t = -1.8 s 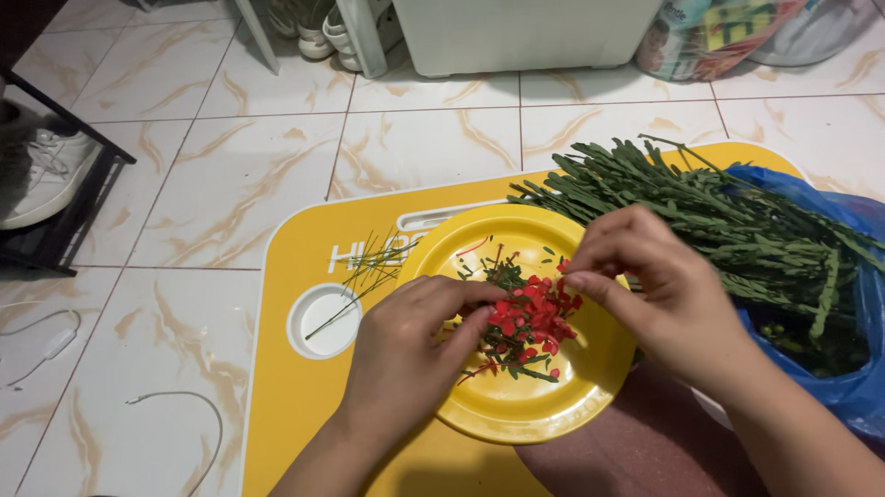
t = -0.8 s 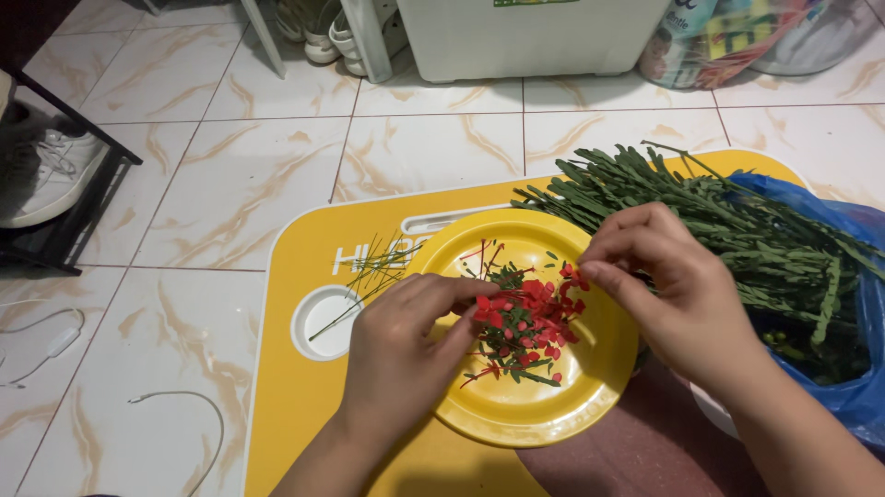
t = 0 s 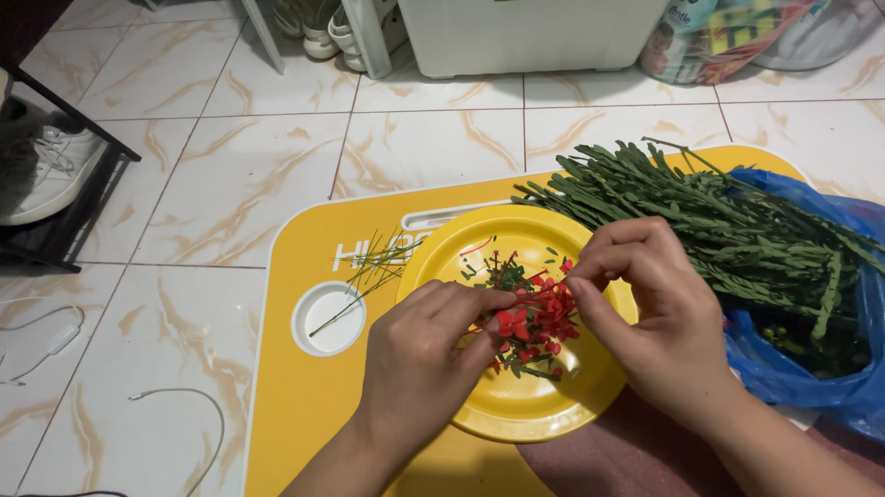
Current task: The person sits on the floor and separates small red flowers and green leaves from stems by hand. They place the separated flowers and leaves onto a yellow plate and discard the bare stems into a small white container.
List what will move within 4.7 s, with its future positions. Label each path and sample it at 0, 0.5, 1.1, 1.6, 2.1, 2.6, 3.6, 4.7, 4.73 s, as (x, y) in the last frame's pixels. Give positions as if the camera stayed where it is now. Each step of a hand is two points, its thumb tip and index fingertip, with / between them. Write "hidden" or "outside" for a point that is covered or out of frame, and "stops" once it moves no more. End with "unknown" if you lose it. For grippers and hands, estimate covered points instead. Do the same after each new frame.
red flower cluster: (514, 323) (495, 308) (507, 321) (492, 298) (518, 325) (509, 305) (490, 286) (513, 302) (513, 303)
left hand: (495, 329)/(502, 305) (477, 318)/(483, 293) (489, 323)/(494, 306) (477, 307)/(481, 283) (504, 322)/(505, 304) (499, 318)/(496, 306) (472, 293)/(479, 275) (494, 312)/(496, 290) (498, 313)/(498, 292)
right hand: (583, 288)/(587, 276) (569, 293)/(568, 261) (570, 291)/(573, 274) (589, 278)/(574, 263) (546, 329)/(531, 313) (563, 314)/(559, 296) (605, 261)/(597, 241) (533, 342)/(529, 324) (537, 337)/(534, 321)

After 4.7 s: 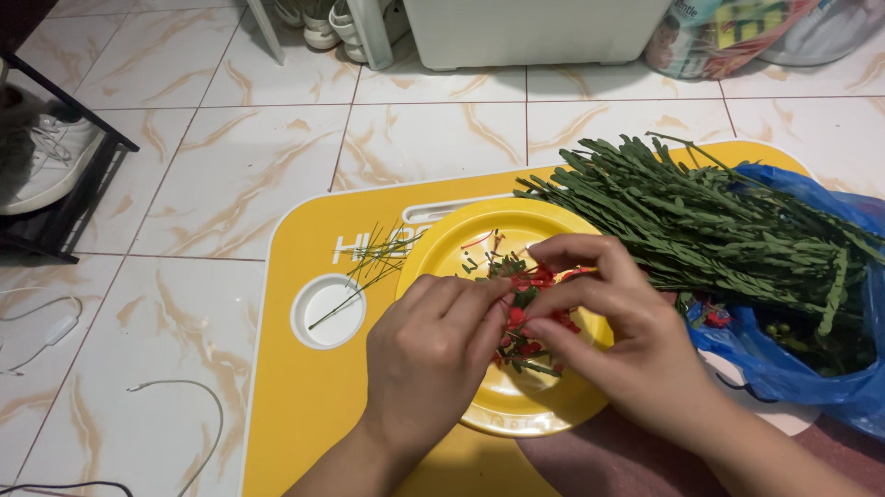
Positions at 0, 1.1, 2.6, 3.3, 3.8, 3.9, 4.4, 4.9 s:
red flower cluster: (517, 298) (501, 264) (514, 267) (542, 289) (553, 321) (553, 322) (542, 310) (546, 310)
left hand: (502, 307)/(502, 286) (498, 297)/(495, 282) (512, 314)/(512, 287) (500, 304)/(510, 299) (511, 329)/(521, 328) (512, 329)/(522, 328) (497, 313)/(504, 310) (502, 323)/(516, 310)
right hand: (541, 333)/(538, 316) (561, 295)/(580, 262) (573, 291)/(584, 277) (611, 286)/(597, 267) (600, 326)/(578, 318) (600, 327)/(587, 324) (618, 295)/(601, 288) (594, 310)/(571, 309)

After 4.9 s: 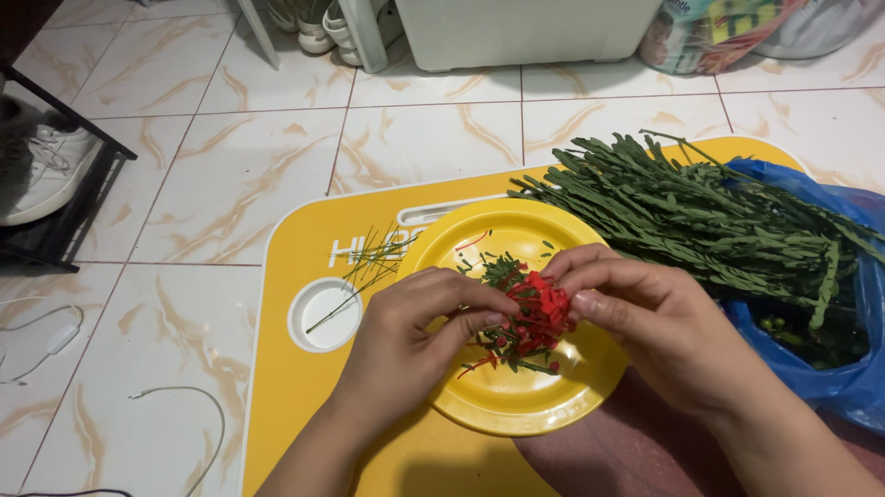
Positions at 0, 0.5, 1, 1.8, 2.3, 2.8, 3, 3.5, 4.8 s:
red flower cluster: (536, 306) (537, 312) (508, 288) (533, 304) (521, 298) (532, 302) (506, 287) (520, 297) (450, 296)
left hand: (493, 320)/(506, 307) (485, 327)/(505, 316) (467, 305)/(481, 292) (487, 318)/(498, 307) (475, 310)/(489, 303) (484, 314)/(495, 308) (465, 305)/(481, 296) (470, 328)/(495, 303) (447, 317)/(444, 297)
right hand: (584, 305)/(562, 304) (592, 296)/(576, 297) (600, 287)/(590, 281) (584, 297)/(584, 300) (600, 282)/(593, 275) (588, 310)/(585, 306) (615, 286)/(608, 283) (559, 312)/(549, 281) (609, 278)/(596, 274)

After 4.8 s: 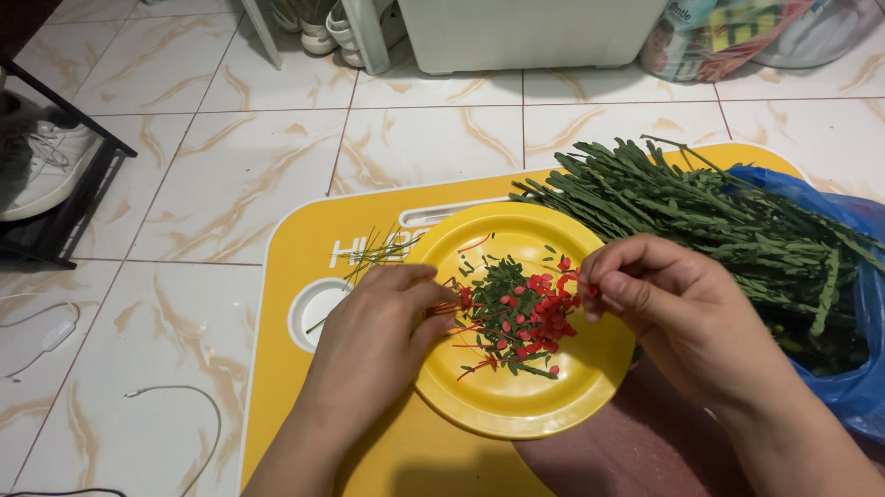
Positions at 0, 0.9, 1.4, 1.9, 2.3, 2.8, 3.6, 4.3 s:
single red flower with thin stalk: (586, 291) (569, 307) (561, 315) (573, 310) (584, 295) (608, 266) (643, 250) (544, 319)
left hand: (451, 319)/(449, 299) (468, 291)/(464, 277) (494, 312)/(487, 297) (459, 290)/(454, 275) (405, 264)/(396, 248) (377, 249)/(369, 234) (444, 281)/(431, 248) (517, 331)/(510, 312)
right hand: (614, 282)/(601, 278) (594, 300)/(585, 302) (582, 311)/(575, 308) (597, 305)/(590, 301) (614, 293)/(606, 292) (649, 265)/(639, 263) (681, 247)/(669, 244) (577, 314)/(570, 315)

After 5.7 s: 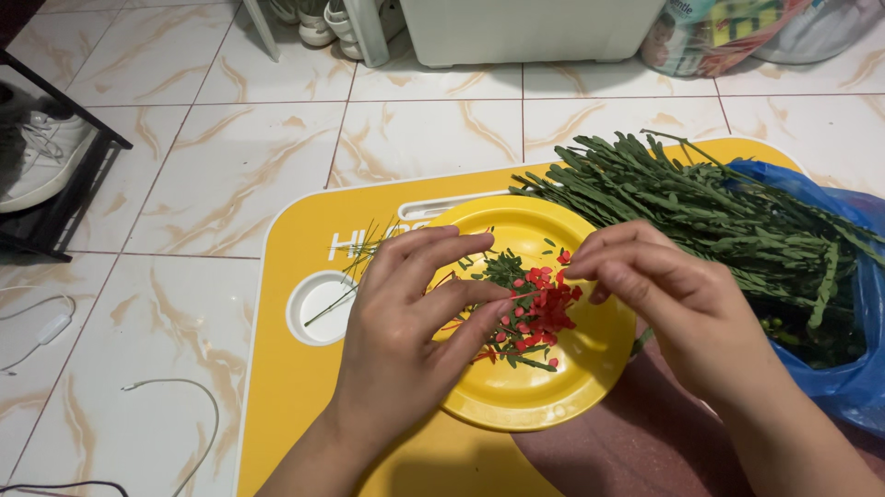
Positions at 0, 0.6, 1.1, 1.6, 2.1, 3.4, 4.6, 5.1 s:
red flower cluster: (450, 291) (450, 291) (450, 291) (450, 291) (450, 291) (450, 291) (520, 301) (503, 287)
single red flower with thin stalk: (527, 295) (530, 300) (543, 306) (536, 296) (545, 309) hidden hidden hidden
left hand: (501, 310)/(497, 293) (508, 316)/(504, 298) (522, 325)/(514, 304) (514, 316)/(510, 298) (517, 323)/(516, 306) (437, 290)/(419, 265) (491, 316)/(487, 297) (480, 307)/(473, 287)
right hand: (611, 277)/(585, 284) (631, 251)/(595, 272) (559, 308)/(566, 291) (611, 267)/(593, 257) (573, 319)/(560, 302) (615, 266)/(622, 252) (566, 317)/(559, 307) (593, 295)/(589, 297)

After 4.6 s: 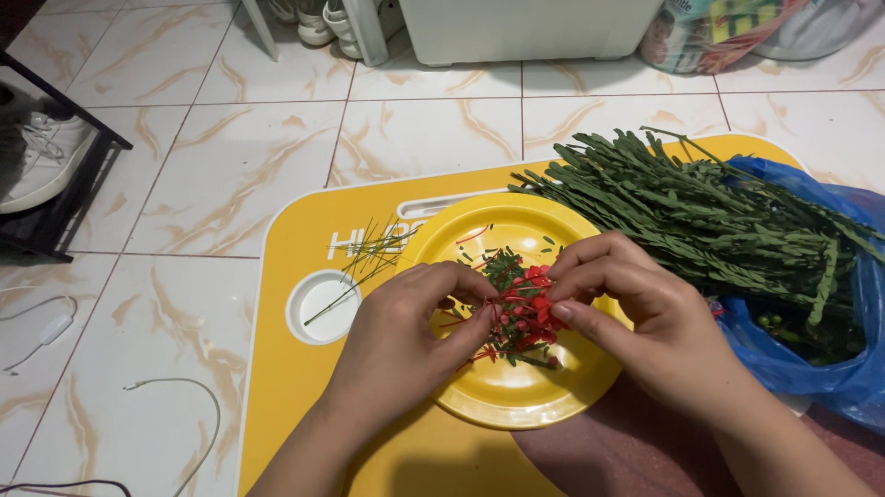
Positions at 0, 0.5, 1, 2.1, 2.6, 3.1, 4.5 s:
red flower cluster: (514, 300) (499, 285) (522, 302) (522, 310) (529, 315) (510, 287) (525, 296)
right hand: (564, 316)/(557, 305) (590, 294)/(586, 295) (585, 300)/(560, 289) (583, 304)/(557, 287) (581, 312)/(575, 317) (584, 294)/(575, 275) (604, 265)/(591, 262)

